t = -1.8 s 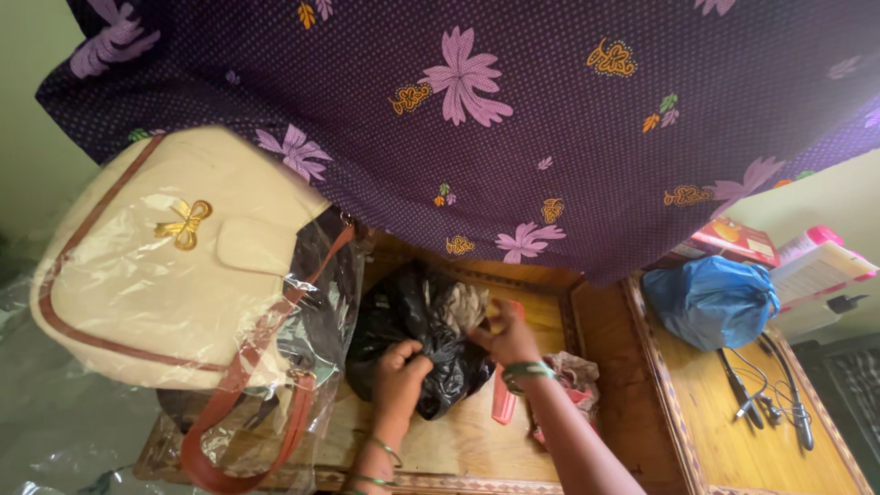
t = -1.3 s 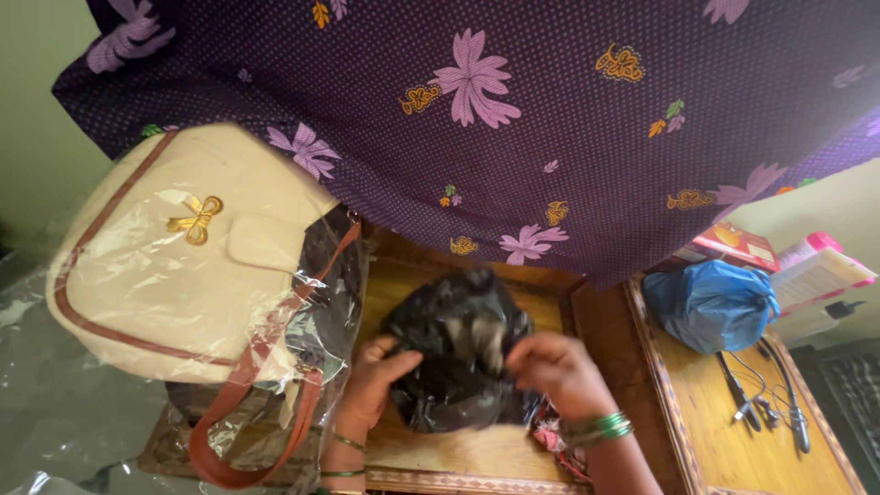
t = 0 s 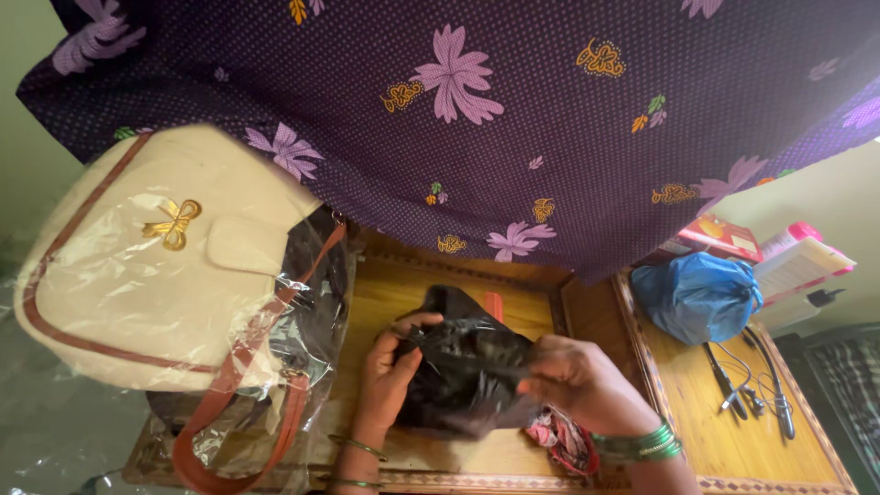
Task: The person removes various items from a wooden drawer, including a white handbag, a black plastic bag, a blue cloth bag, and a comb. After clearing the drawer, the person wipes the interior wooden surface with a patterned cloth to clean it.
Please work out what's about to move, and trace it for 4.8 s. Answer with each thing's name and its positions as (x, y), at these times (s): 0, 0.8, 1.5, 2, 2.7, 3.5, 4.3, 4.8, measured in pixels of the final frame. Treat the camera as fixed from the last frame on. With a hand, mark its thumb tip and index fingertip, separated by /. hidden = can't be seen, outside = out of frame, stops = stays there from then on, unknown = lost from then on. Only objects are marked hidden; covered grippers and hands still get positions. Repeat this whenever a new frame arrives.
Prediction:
black plastic bag: (465, 368) (505, 411) (576, 441) (528, 404) (519, 447) (494, 425) (490, 398) (455, 404)
left hand: (418, 348)/(420, 335) (459, 363)/(459, 344) (497, 395)/(475, 375) (502, 283)/(506, 290) (585, 409)/(567, 398) (500, 391)/(504, 395) (497, 370)/(492, 371) (416, 334)/(417, 329)
right hand: (530, 390)/(529, 386) (588, 396)/(581, 385) (689, 408)/(677, 360) (631, 427)/(619, 426) (567, 358)/(563, 354) (507, 408)/(504, 354) (506, 407)/(508, 401) (463, 440)/(464, 435)

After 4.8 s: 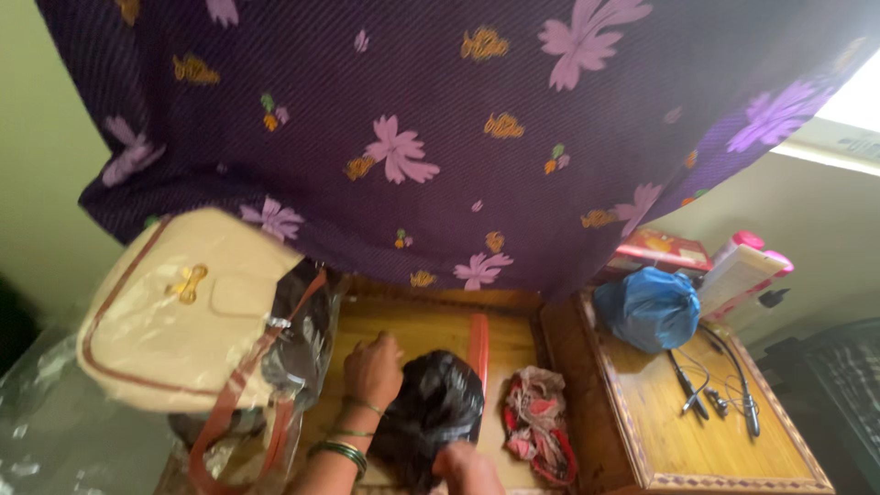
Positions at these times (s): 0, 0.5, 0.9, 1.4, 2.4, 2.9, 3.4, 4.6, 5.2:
black plastic bag: (430, 412) (431, 403) (433, 404) (432, 408) (434, 403) (474, 347) (454, 381) (481, 395) (493, 393)
left hand: (392, 354)/(393, 350) (405, 397)/(408, 392) (408, 388)/(411, 390) (423, 417)/(406, 376) (436, 415)/(434, 400) (444, 371)/(431, 329) (416, 380)/(436, 375) (460, 405)/(476, 407) (465, 425)/(481, 414)
right hand: (441, 445)/(442, 440) (439, 442)/(439, 431) (450, 455)/(443, 449) (443, 438)/(447, 434) (449, 440)/(426, 350) (485, 369)/(490, 346) (487, 362)/(467, 366) (529, 381)/(509, 376) (549, 383)/(532, 374)

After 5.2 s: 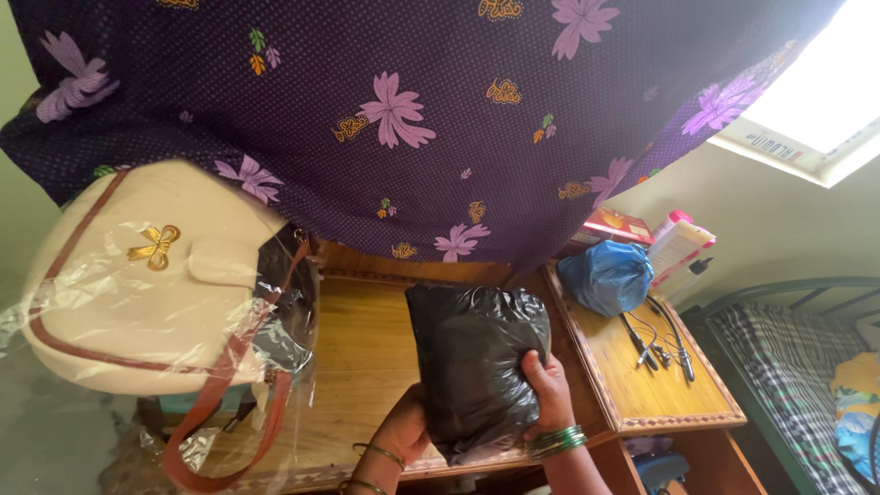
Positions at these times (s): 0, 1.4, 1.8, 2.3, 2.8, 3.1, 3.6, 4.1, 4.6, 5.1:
black plastic bag: (477, 366) (479, 347) (423, 372) (436, 368) (466, 367) (557, 356) (634, 356) (675, 355) (764, 388) (772, 366)
left hand: (452, 399)/(465, 387) (405, 352)/(429, 345) (372, 369)/(404, 357) (419, 384)/(434, 370) (449, 393)/(457, 377) (508, 463)/(503, 412) (562, 439)/(558, 395) (643, 451)/(620, 405) (712, 475)/(699, 427) (683, 449)/(691, 409)
right hand: (533, 351)/(514, 345) (520, 359)/(505, 344) (461, 368)/(467, 337) (477, 354)/(476, 338) (483, 410)/(495, 358) (569, 401)/(565, 366) (648, 387)/(663, 357) (677, 393)/(681, 368) (777, 418)/(776, 402) (794, 393)/(784, 387)

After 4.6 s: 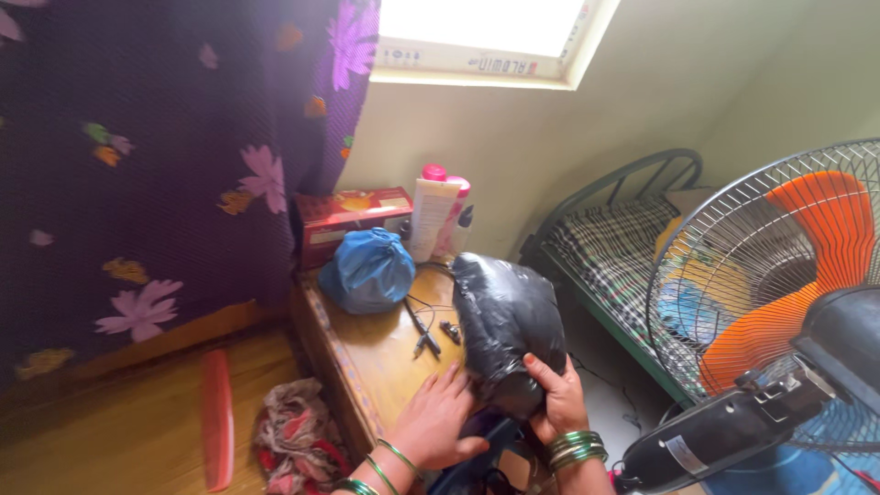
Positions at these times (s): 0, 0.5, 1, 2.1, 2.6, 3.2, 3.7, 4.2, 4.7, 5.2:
black plastic bag: (507, 327) (549, 283) (630, 259) stops
cream handbag in clear plastic wrap: outside outside outside outside outside outside (228, 448) (230, 408) (202, 366) (209, 405)
left hand: (480, 448)/(468, 394) (468, 420)/(470, 370) (465, 426)/(469, 376) outside outside outside outside outside outside outside
right hand: (528, 354)/(532, 332) (576, 300)/(569, 296) (582, 239)/(580, 234) (111, 447)/(125, 408) outside outside outside outside/(162, 450) (164, 479)/(190, 420) outside

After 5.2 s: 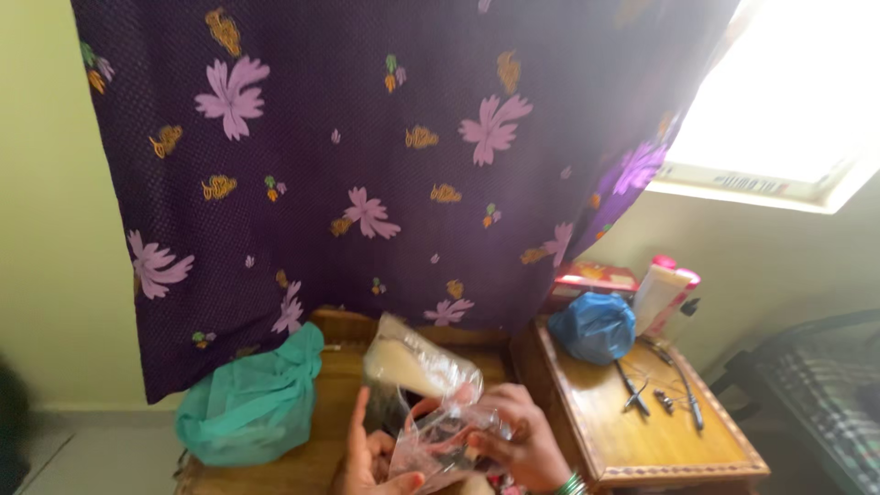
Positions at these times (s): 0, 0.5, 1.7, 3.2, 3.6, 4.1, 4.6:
cream handbag in clear plastic wrap: (426, 406) (423, 426) (442, 413) (435, 424) (520, 369) (739, 330) (786, 372)
left hand: (410, 474)/(360, 396) (405, 465)/(398, 399) (418, 364)/(435, 358) (425, 458)/(432, 437) (494, 453)/(501, 424) (695, 431)/(725, 400) (668, 484)/(669, 440)
right hand: (466, 444)/(469, 405) (471, 479)/(463, 460) (454, 380)/(451, 359) (453, 483)/(417, 392) (517, 448)/(525, 364) (775, 422)/(768, 402) (796, 438)/(784, 432)

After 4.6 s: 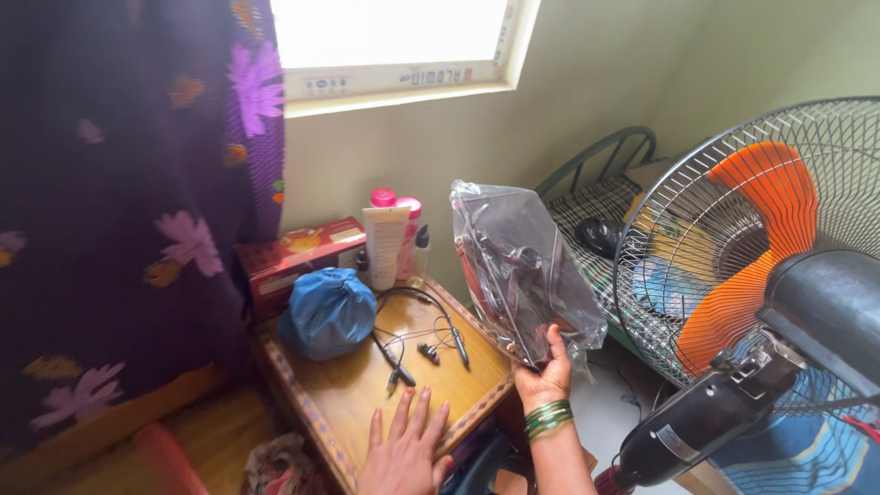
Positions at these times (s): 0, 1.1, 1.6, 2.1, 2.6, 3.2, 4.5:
cream handbag in clear plastic wrap: (523, 275) (527, 229) stops
teal cloth bag: outside outside outside outside outside outside (471, 454)
left hand: (451, 464)/(442, 405) (437, 461)/(420, 402) outside outside outside outside outside/(381, 446)
right hand: (554, 328)/(545, 324) (300, 389)/(285, 369) outside/(170, 488) outside outside outside (550, 405)/(517, 407)

